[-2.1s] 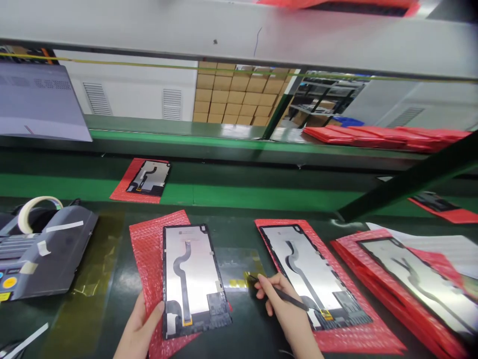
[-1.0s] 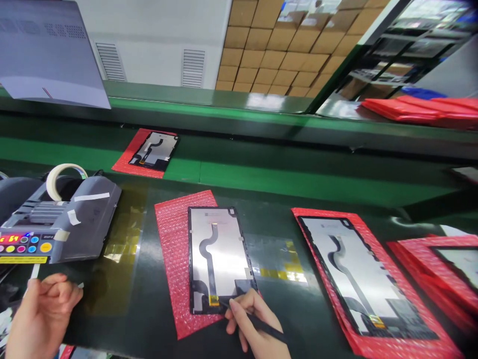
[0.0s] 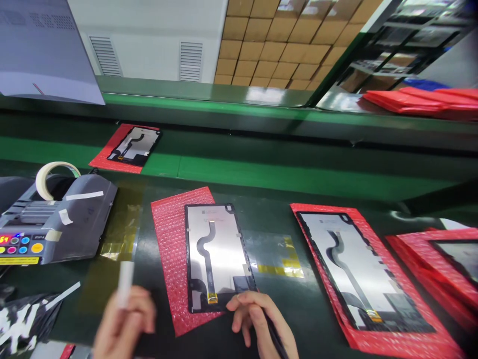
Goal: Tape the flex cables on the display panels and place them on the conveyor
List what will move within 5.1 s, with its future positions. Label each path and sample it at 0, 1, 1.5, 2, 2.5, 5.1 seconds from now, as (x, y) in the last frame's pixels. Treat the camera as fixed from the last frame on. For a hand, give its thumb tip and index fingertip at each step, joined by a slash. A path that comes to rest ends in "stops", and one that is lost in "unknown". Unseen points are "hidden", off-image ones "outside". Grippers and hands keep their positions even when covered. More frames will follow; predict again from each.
black tweezers: (273, 334) (216, 246) (242, 239) (257, 170) (221, 219) (219, 230)
display panel with flex cable: (217, 256) (217, 256) (217, 256) (225, 174) (210, 148) (210, 148)
red bubble-wrap bag: (188, 259) (188, 259) (188, 259) (200, 192) (189, 153) (189, 153)
white tape strip: (125, 282) (200, 241) hidden hidden hidden hidden
left hand: (162, 316)/(167, 323) (191, 278)/(202, 261) (190, 281)/(203, 256) (197, 282)/(205, 258) (32, 289)/(75, 275) (262, 318)/(253, 290)
right hand: (247, 301)/(236, 308) (192, 239)/(209, 243) (237, 231)/(248, 232) (236, 169)/(254, 169) (229, 215)/(218, 218) (372, 317)/(339, 310)

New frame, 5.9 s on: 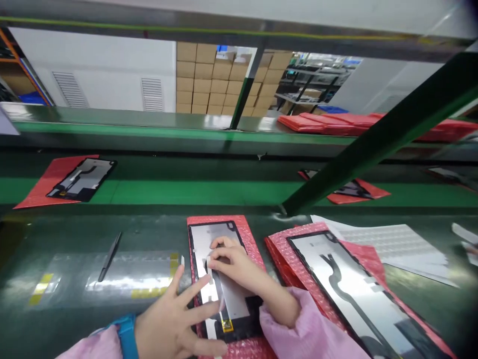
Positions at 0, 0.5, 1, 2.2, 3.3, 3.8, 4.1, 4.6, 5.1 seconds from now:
white tape strip: (209, 267) (208, 267) (206, 249) hidden hidden hidden hidden hidden hidden
white tape strip: (182, 262) (190, 257) hidden (214, 241) hidden hidden hidden hidden hidden
white tape strip: (155, 345) (225, 347) hidden hidden (362, 293) (348, 284) (342, 276) (365, 275) (367, 273)
left hand: (194, 335)/(228, 348) (208, 347)/(232, 332) unknown
right hand: (207, 264)/(209, 268) (209, 264)/(210, 267) (210, 238)/(208, 239) (223, 240)/(229, 235) (358, 291)/(354, 296) (342, 288)/(343, 292) (335, 285)/(341, 285) (387, 259)/(351, 262) (392, 271)/(366, 278)

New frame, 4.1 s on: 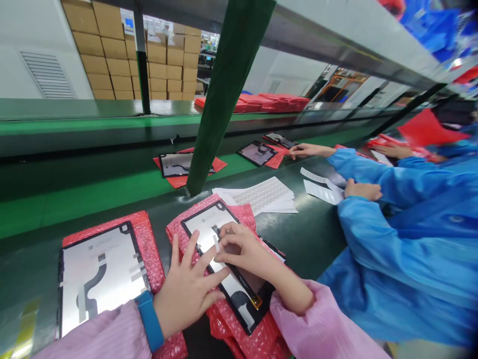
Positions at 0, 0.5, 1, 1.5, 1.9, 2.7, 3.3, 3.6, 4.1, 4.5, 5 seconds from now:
display panel with flex cable: (228, 262) (228, 262) (228, 262) (228, 262) (228, 262) (233, 261) (181, 299) (103, 305) (96, 289) stops
red bubble-wrap bag: (226, 273) (226, 273) (226, 273) (226, 273) (226, 273) (231, 271) (193, 288) (129, 296) (123, 281) stops
white tape strip: (219, 246) (215, 248) (216, 245) (217, 234) (216, 233) hidden hidden hidden hidden hidden hidden
left hand: (222, 291)/(231, 269) (202, 279)/(213, 283) (201, 273)/(209, 275) (206, 253)/(213, 243) (214, 254)/(217, 238) (206, 261)/(193, 278) (116, 262)/(110, 282) (45, 284)/(37, 303) (183, 296)/(182, 316) (213, 303)/(210, 287) (204, 287)/(200, 276)
right hand: (215, 258)/(218, 256) (224, 227)/(214, 236) (222, 240)/(221, 248) (218, 229)/(223, 234) (216, 230)/(222, 231) (253, 231)/(255, 239) (206, 253)/(209, 229) (142, 272)/(145, 252) (242, 349)/(236, 331) (258, 288)/(249, 271) (253, 251)/(260, 246)

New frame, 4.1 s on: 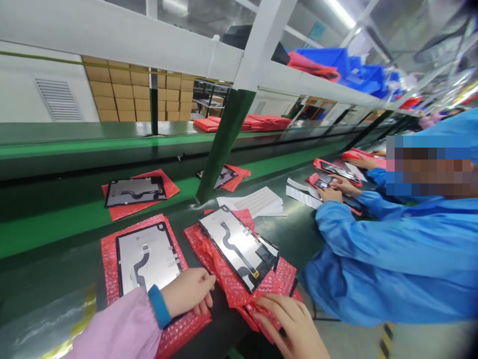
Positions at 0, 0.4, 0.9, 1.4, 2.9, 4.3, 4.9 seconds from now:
display panel with flex cable: (237, 246) (238, 247) (243, 243) (271, 241) (146, 292) stops
red bubble-wrap bag: (235, 261) (235, 263) (238, 268) (184, 262) (145, 301) stops
display panel with flex cable: (135, 190) (135, 190) (135, 190) (135, 190) outside outside outside
red bubble-wrap bag: (140, 195) (140, 195) (140, 195) (140, 195) outside outside outside
left hand: (210, 276)/(210, 291) (232, 280)/(228, 270) (224, 271)/(219, 264) (170, 270)/(175, 262) outside outside unknown
right hand: (257, 313)/(251, 301) (264, 268)/(256, 258) (259, 240)/(263, 237) (280, 255)/(277, 249) (7, 286)/(5, 286) outside outside

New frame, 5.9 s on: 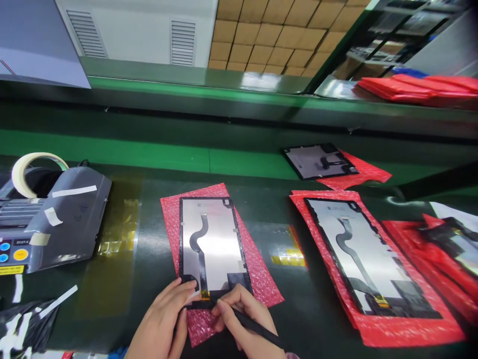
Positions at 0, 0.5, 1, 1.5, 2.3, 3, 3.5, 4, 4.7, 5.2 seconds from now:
black tweezers: (250, 323) (250, 323) (267, 314) (262, 259) (222, 240) (211, 229) (239, 248) (254, 272) (248, 286) (253, 249)
white tape strip: (192, 296) (199, 301) (222, 312) (213, 254) (195, 249) (194, 244) (193, 245) hidden hidden hidden
white tape strip: hidden hidden hidden (15, 290) (15, 290) (15, 290) (15, 290) (11, 292) (208, 280) (209, 239)
left hand: (180, 313)/(199, 295) (180, 316)/(204, 297) (194, 327)/(228, 315) (212, 288)/(206, 264) (208, 286)/(207, 262) (211, 292)/(210, 269) (186, 308)/(199, 290) outside/(40, 288) (191, 280)/(197, 291) (190, 248)/(195, 249)
right hand: (219, 299)/(222, 315) (217, 300)/(221, 315) (232, 322)/(245, 317) (219, 244)/(248, 249) (193, 237)/(213, 236) (191, 225)/(206, 224) (219, 234)/(234, 242) (233, 255)/(246, 265) (217, 287)/(233, 272) (223, 238)/(243, 241)

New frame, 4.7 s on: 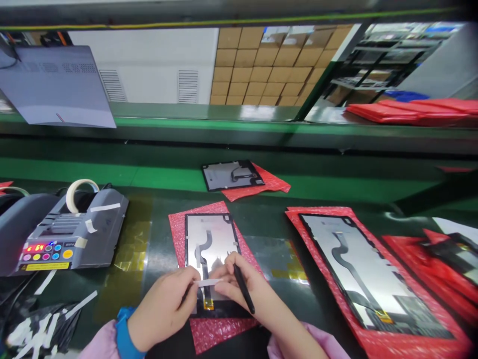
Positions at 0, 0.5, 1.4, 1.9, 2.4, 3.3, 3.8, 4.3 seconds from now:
black tweezers: (243, 286) (248, 256) (237, 221) (282, 140) (214, 160) (301, 265) (286, 270) (256, 262)
display panel with flex cable: (216, 264) (216, 264) (214, 255) (276, 149) (281, 157) stops
red bubble-wrap bag: (217, 274) (217, 274) (211, 258) (272, 160) (277, 163) stops
display panel with flex cable: (232, 175) (232, 175) (232, 175) (232, 175) (184, 139) (264, 239) (247, 260) (245, 260)
red bubble-wrap bag: (252, 182) (252, 182) (252, 182) (252, 182) (191, 163) (243, 261) (238, 294) (247, 299)
white tape strip: (210, 282) (211, 248) hidden hidden hidden hidden hidden hidden
white tape strip: hidden hidden (174, 249) (171, 238) (168, 227) (172, 223) (170, 235) (178, 231)
left hand: (196, 283)/(201, 294) (195, 255)/(200, 258) (196, 263)/(188, 251) unknown
right hand: (216, 284)/(232, 277) (222, 245)/(241, 250) (224, 223)/(237, 218) (262, 161)/(257, 149) (217, 171)/(209, 173) (275, 248)/(289, 261) (272, 259)/(286, 265) (241, 269)/(258, 261)

